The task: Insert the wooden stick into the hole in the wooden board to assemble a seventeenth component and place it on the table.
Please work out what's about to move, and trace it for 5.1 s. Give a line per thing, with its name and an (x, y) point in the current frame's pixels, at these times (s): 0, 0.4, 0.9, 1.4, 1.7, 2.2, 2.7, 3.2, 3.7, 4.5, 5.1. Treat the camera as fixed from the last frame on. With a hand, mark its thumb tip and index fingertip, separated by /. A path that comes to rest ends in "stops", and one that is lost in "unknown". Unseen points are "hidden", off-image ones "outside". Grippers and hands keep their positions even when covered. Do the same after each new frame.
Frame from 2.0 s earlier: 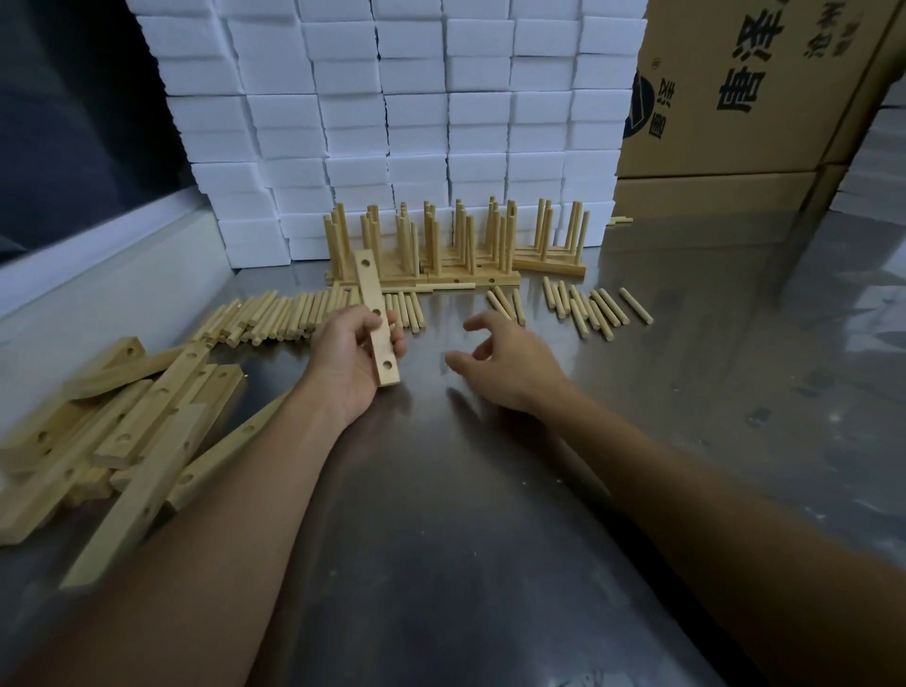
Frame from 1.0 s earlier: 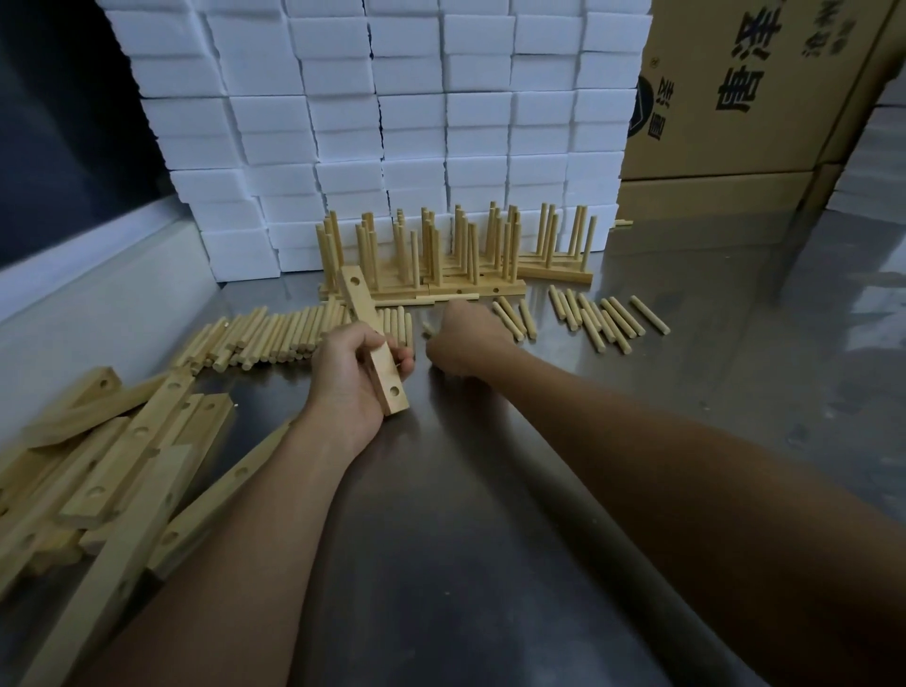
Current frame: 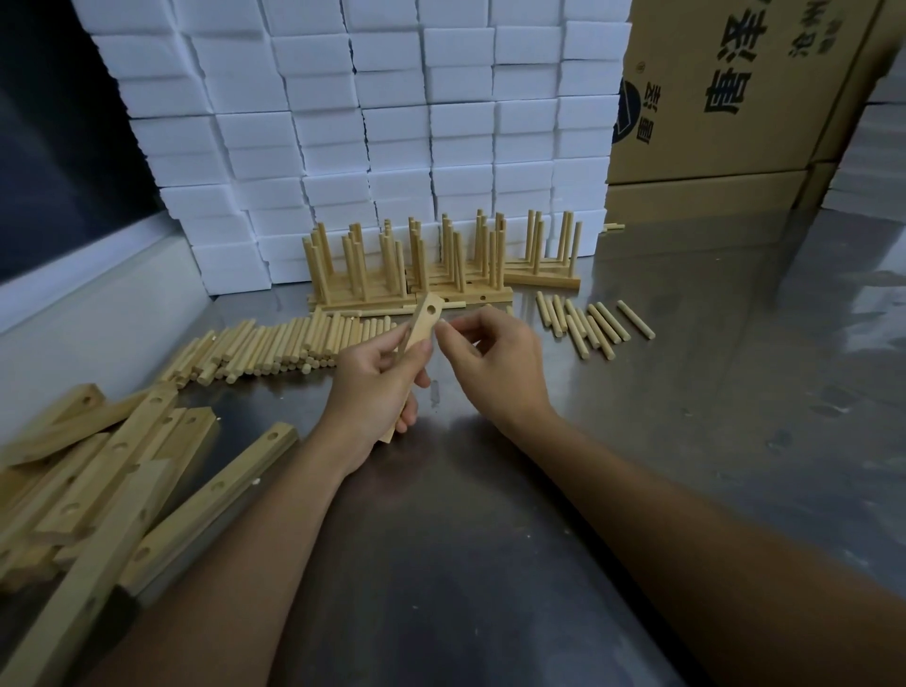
wooden board with holes: (409, 361) (406, 355) (402, 368) (419, 366) (416, 366) (428, 368) (435, 368) (375, 374) (343, 365) (329, 372) (364, 364)
wooden dowel stick: (444, 324) (443, 326) (443, 341) (457, 337) (457, 336) (465, 339) (472, 343) (373, 302) (347, 278) (281, 289) (345, 274)
wooden dowel stick: (394, 337) (394, 337) (394, 337) (394, 337) (394, 337) (394, 337) (394, 337) (394, 337) (394, 337) (416, 342) (433, 367)
left hand: (425, 338)/(425, 308) (426, 350)/(422, 316) (420, 363)/(405, 324) (431, 362)/(425, 329) (430, 364)/(424, 332) (443, 361)/(445, 324) (447, 368)/(453, 341) (381, 354)/(390, 351) (346, 351)/(356, 345) (371, 342)/(353, 344) (400, 351)/(397, 353)
right hand: (442, 322)/(444, 328) (444, 329)/(444, 331) (446, 347)/(447, 350) (461, 334)/(459, 352) (462, 328)/(455, 348) (471, 342)/(472, 359) (472, 330)/(470, 357) (476, 307)/(470, 352) (389, 368)/(420, 374) (443, 354)/(443, 362) (431, 369)/(434, 377)

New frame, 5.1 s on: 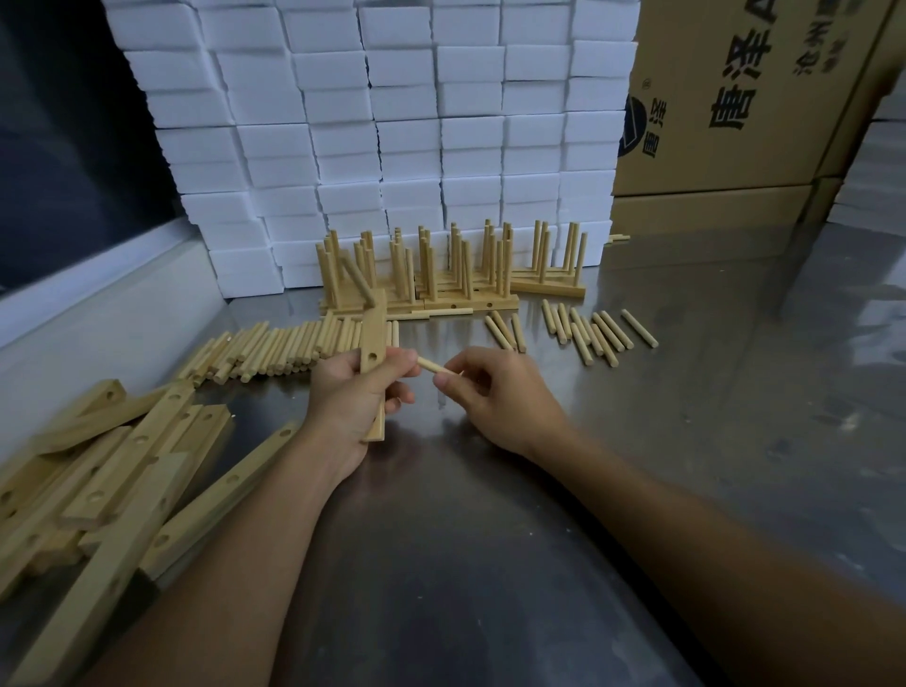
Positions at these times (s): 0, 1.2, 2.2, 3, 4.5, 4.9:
wooden board with holes: (374, 365) (384, 363) (412, 365) (422, 364) (360, 367) (350, 367)
wooden dowel stick: (358, 279) (391, 278) (444, 284) (475, 305) (346, 291) (327, 298)
wooden dowel stick: (440, 370) (481, 339) (461, 356) (464, 362) (355, 320) (338, 318)
left hand: (409, 354)/(406, 356) (384, 340)/(408, 333) (409, 349)/(432, 344) (418, 354)/(438, 371) (355, 347)/(386, 343) (348, 344)/(377, 332)
right hand: (438, 372)/(441, 380) (479, 344)/(480, 331) (459, 352)/(450, 352) (437, 353)/(444, 356) (432, 390)/(441, 396) (383, 333)/(412, 351)

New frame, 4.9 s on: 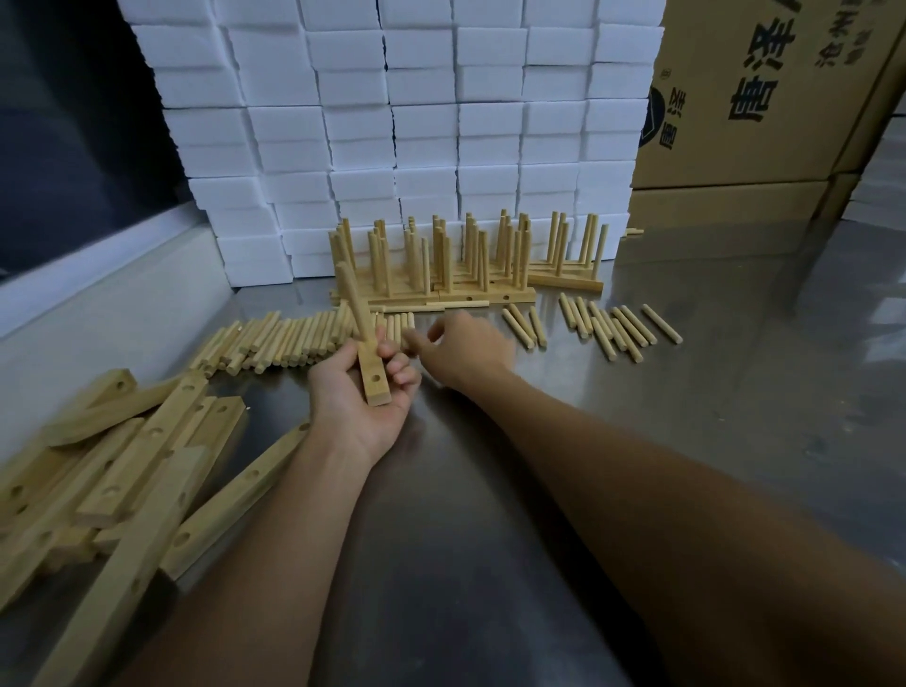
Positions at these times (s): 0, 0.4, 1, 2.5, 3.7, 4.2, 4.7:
wooden board with holes: (369, 360) (375, 359) (388, 359) (418, 350) (429, 341) (433, 347) (453, 341)
wooden dowel stick: (347, 288) (358, 284) (384, 281) (446, 271) (480, 282) (460, 276) (427, 273)
wooden dowel stick: (358, 309) (366, 308) (389, 312) (449, 309) (478, 329) (478, 316) (483, 298)
wooden dowel stick: (412, 326) (419, 329) (499, 318) (467, 367) (458, 391) (500, 366) (543, 315)
left hand: (368, 335)/(397, 324) (372, 335)/(400, 325) (388, 344)/(412, 329) (409, 335)/(438, 340) (420, 334)/(441, 338) (434, 337)/(448, 343) (461, 349)/(467, 348)
right hand: (401, 325)/(429, 343) (421, 338)/(436, 334) (495, 326)/(491, 351) (450, 364)/(438, 372) (456, 373)/(471, 407) (482, 353)/(488, 368) (497, 354)/(500, 362)

